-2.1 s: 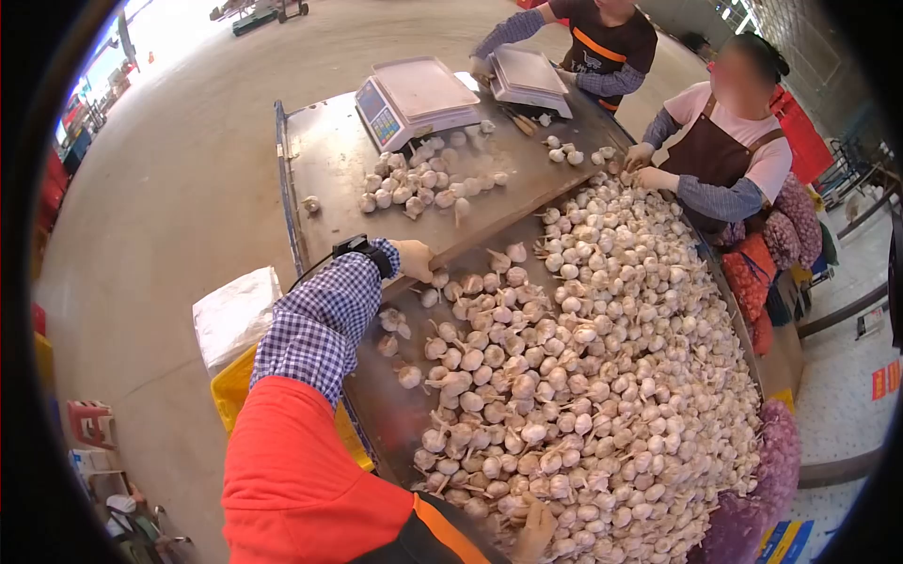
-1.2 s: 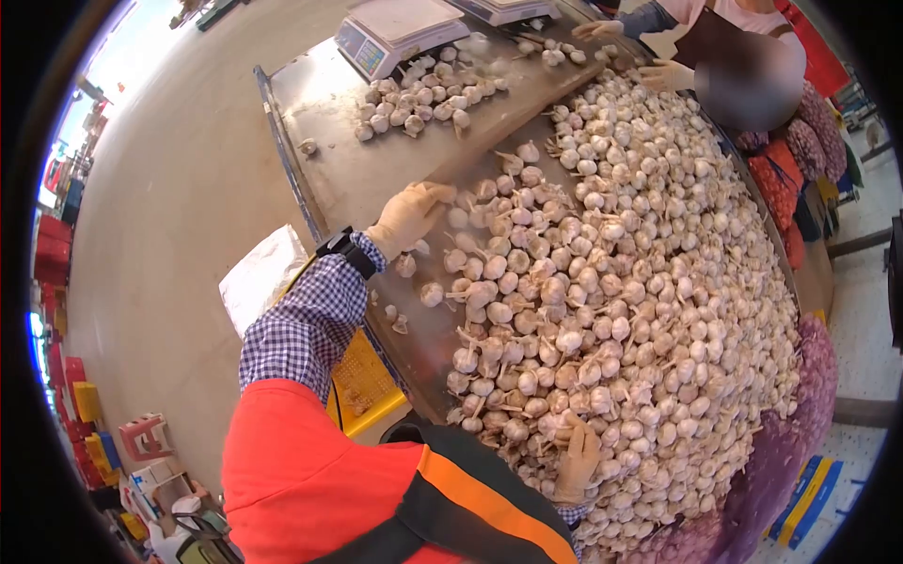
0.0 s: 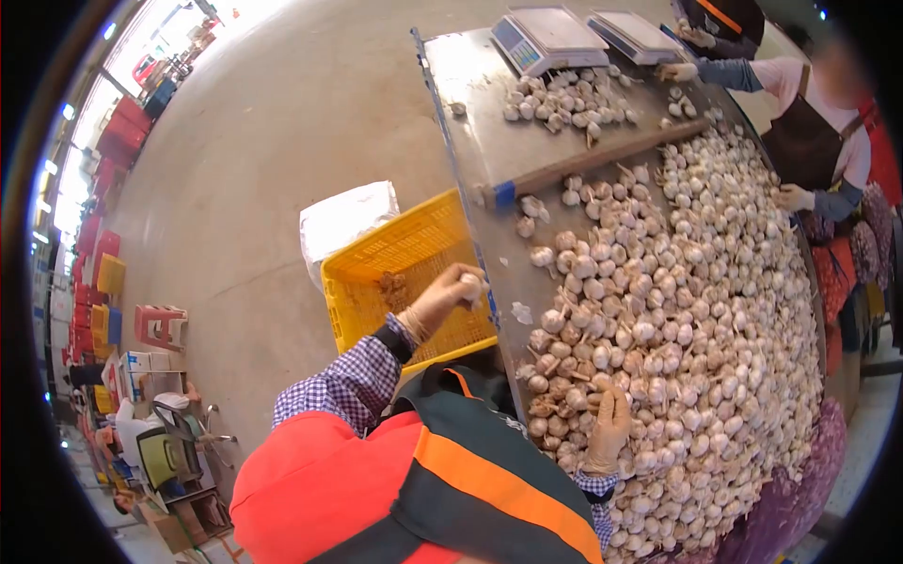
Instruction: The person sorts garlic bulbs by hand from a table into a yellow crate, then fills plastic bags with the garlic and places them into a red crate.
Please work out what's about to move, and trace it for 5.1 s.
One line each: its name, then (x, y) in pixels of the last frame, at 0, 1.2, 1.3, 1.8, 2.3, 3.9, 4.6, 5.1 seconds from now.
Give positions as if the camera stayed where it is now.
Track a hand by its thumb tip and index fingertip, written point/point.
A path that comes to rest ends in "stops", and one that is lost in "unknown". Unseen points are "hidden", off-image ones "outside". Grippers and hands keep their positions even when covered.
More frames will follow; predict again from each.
handful of garlic bulbs: hidden hidden (548, 250) (551, 245) (568, 254) (640, 171) (572, 174) (518, 129)
left hand: (473, 283)/(482, 278) (536, 265)/(543, 253) (543, 257)/(548, 247) (558, 215)/(580, 245) (575, 222)/(600, 250) (610, 121)/(669, 165) (559, 142)/(591, 164) (517, 103)/(525, 121)
right hand: (609, 394)/(601, 384) (605, 271)/(597, 273) (619, 273)/(603, 272) (612, 264)/(593, 263) (613, 259)/(596, 255) (533, 271)/(542, 247) (569, 290)/(580, 280) (622, 313)/(600, 307)

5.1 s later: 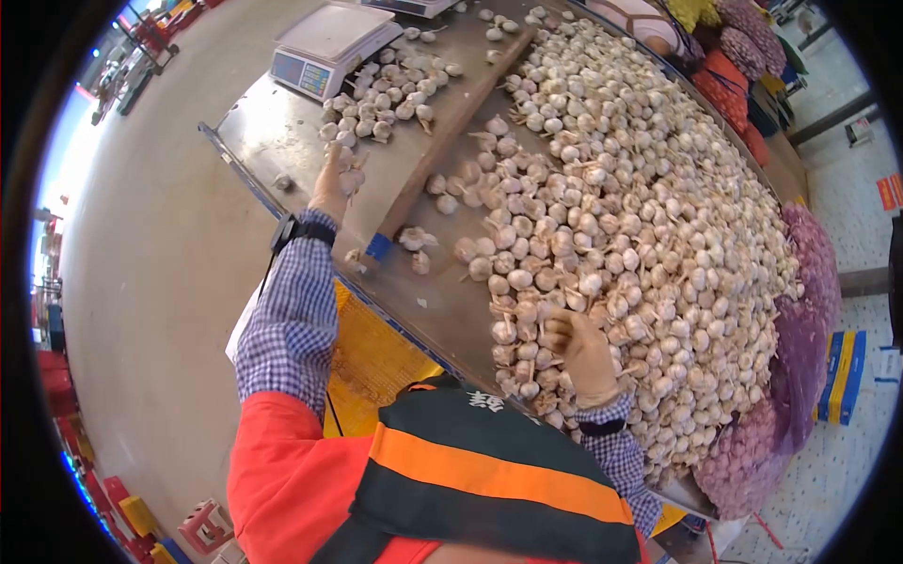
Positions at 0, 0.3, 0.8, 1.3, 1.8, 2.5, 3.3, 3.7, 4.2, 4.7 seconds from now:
handful of garlic bulbs: (348, 172) (374, 162) hidden hidden hidden hidden hidden hidden hidden hidden
pinkish garlic bulb: hidden hidden hidden hidden hidden hidden hidden (480, 292) (537, 299) (551, 307)
left hand: (331, 147)/(351, 157) (375, 150)/(361, 147) (475, 270)/(475, 243) (444, 250)/(440, 240) (604, 344)/(593, 326) (501, 253)/(503, 235) (436, 284)/(427, 268) (434, 277)/(424, 251) (433, 257)/(427, 249) (437, 256)/(433, 241)
right hand: (569, 313)/(543, 316) (573, 322)/(557, 318) (496, 260)/(497, 237) (509, 277)/(511, 264) (492, 303)/(491, 289) (556, 280)/(546, 276) (457, 282)/(451, 267) (483, 291)/(472, 273) (530, 286)/(522, 290) (520, 248)/(518, 243)

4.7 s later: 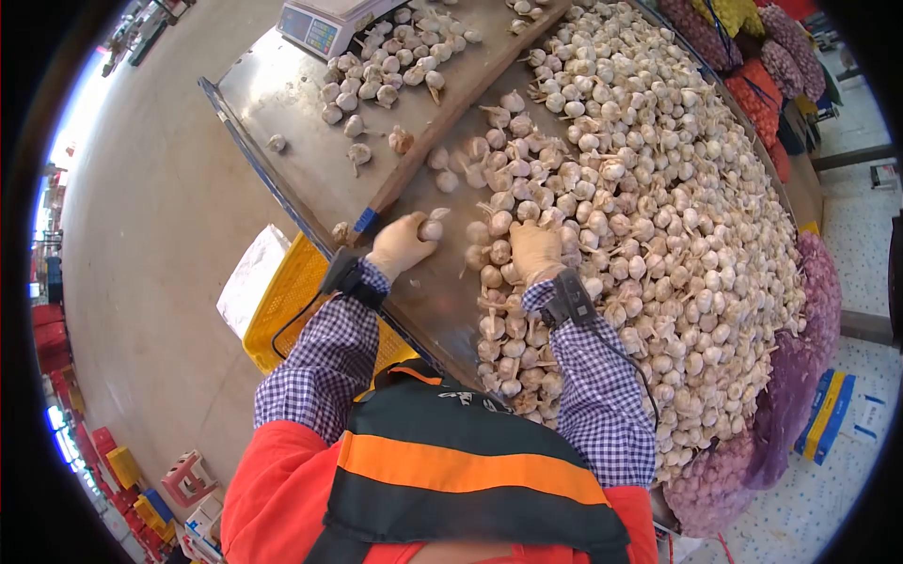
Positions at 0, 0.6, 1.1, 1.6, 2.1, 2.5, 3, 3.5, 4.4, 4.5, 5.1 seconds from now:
pinkish garlic bulb: (544, 314) (561, 326) hidden hidden hidden hidden hidden hidden hidden hidden hidden
handful of garlic bulbs: (430, 228) (464, 259) (490, 281) (493, 293) (485, 279) (497, 351) (500, 389) (380, 178) hidden hidden hidden
garlic bulb with stem: hidden hidden hidden hidden hidden hidden hidden hidden (643, 432) (642, 490) hidden
left hand: (430, 239)/(427, 221) (453, 235)/(489, 248) (499, 278)/(521, 255) (503, 286)/(523, 265) (489, 261)/(515, 275) (502, 301)/(518, 328) (515, 341)/(539, 372) (376, 148)/(387, 155) (493, 261)/(494, 244) (483, 263)/(491, 241) (509, 262)/(526, 244)
right hand: (521, 239)/(519, 232) (577, 280)/(547, 286) (523, 281)/(521, 272) (538, 288)/(527, 283) (544, 301)/(549, 287) (496, 337)/(522, 314) (573, 333)/(535, 342) (540, 245)/(540, 236) (642, 445)/(646, 423) (644, 495)/(645, 485) (640, 466)/(652, 458)

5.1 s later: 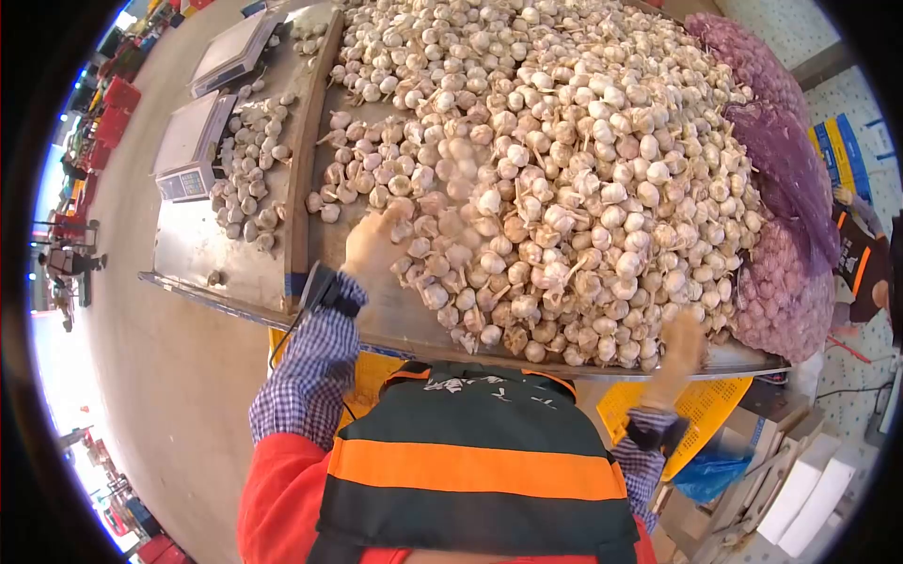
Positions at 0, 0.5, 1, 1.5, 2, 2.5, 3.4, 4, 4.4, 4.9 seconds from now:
large garlic bulb: hidden hidden hidden (428, 202) (440, 212) (405, 202) hidden hidden hidden hidden
pair of white garlic bulbs: hidden hidden hidden (359, 229) (374, 234) (343, 250) hidden hidden hidden hidden
handful of garlic bulbs: hidden hidden hidden hidden hidden hidden hidden hidden (417, 209) (438, 222)
left hand: (401, 234)/(403, 211) (446, 269)/(441, 245) (400, 238)/(406, 235) (346, 221)/(352, 221) (374, 232)/(377, 223) (320, 247)/(358, 219) (364, 196)/(370, 185) (376, 212)/(370, 209) (382, 180)/(370, 169) (379, 195)/(369, 179)
right hand: (668, 329)/(676, 313) (714, 388)/(722, 378) (606, 257)/(611, 237) (426, 213)/(431, 193) (448, 200)/(427, 208) (396, 190)/(391, 196) (399, 220)/(403, 199) (407, 221)/(398, 205) (412, 182)/(395, 189) (431, 222)/(420, 207)

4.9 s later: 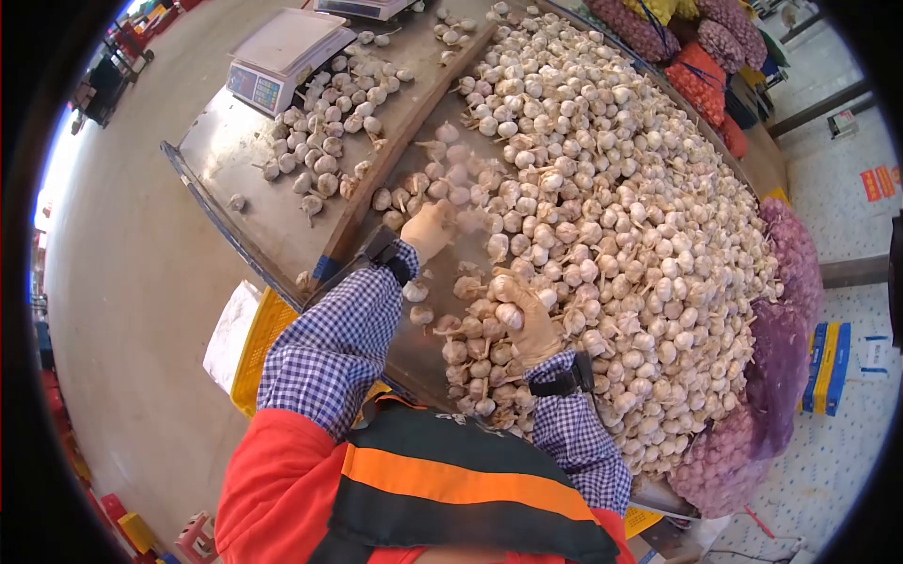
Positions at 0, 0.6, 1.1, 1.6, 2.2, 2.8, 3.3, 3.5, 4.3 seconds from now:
handful of garlic bulbs: (505, 302) (442, 269) (304, 146) hidden hidden hidden hidden hidden hidden
handful of garlic bulbs: hidden hidden hidden (483, 246) (489, 258) (495, 271) (512, 272) (502, 251) hidden
left hand: (451, 233)/(449, 212) (418, 244)/(453, 241) (299, 148)/(328, 136) (435, 212)/(435, 186) (432, 188)/(432, 162) (448, 220)/(451, 204) (439, 243)/(438, 203) (421, 246)/(438, 213) (414, 145)/(415, 139)
right hand: (501, 299)/(495, 278) (443, 262)/(463, 237) (458, 241)/(455, 219) (498, 236)/(483, 227) (452, 210)/(460, 195) (493, 265)/(480, 248) (526, 245)/(504, 258) (515, 223)/(497, 232) (442, 205)/(443, 188)

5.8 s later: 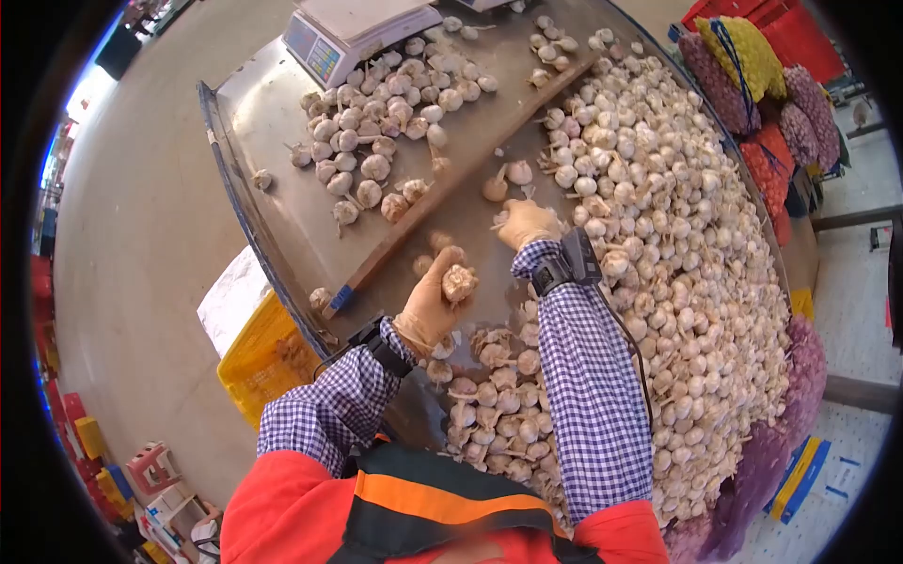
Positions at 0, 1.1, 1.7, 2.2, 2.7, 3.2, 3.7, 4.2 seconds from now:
large garlic bulb: (459, 283) (526, 457) (564, 542) hidden hidden hidden hidden hidden
pinkish garlic bulb: hidden hidden hidden (537, 469) (376, 203) hidden hidden hidden
white garlic bulb: hidden hidden hidden hidden hidden hidden (459, 232) (473, 265)
handful of garlic bulbs: hidden hidden hidden hidden hidden hidden (504, 198) (526, 271)
left hand: (448, 250)/(461, 257) (542, 430)/(551, 440) (562, 487)/(569, 486) (548, 453)/(562, 468) (392, 201)/(404, 208) (423, 282)/(419, 273) (471, 253)/(458, 232) (478, 286)/(480, 257)
right hand: (507, 225)/(515, 210) (544, 461)/(545, 449) (544, 545)/(582, 539) outside (643, 535)/(651, 528) (441, 292)/(440, 276) (499, 203)/(506, 202) (533, 250)/(517, 241)

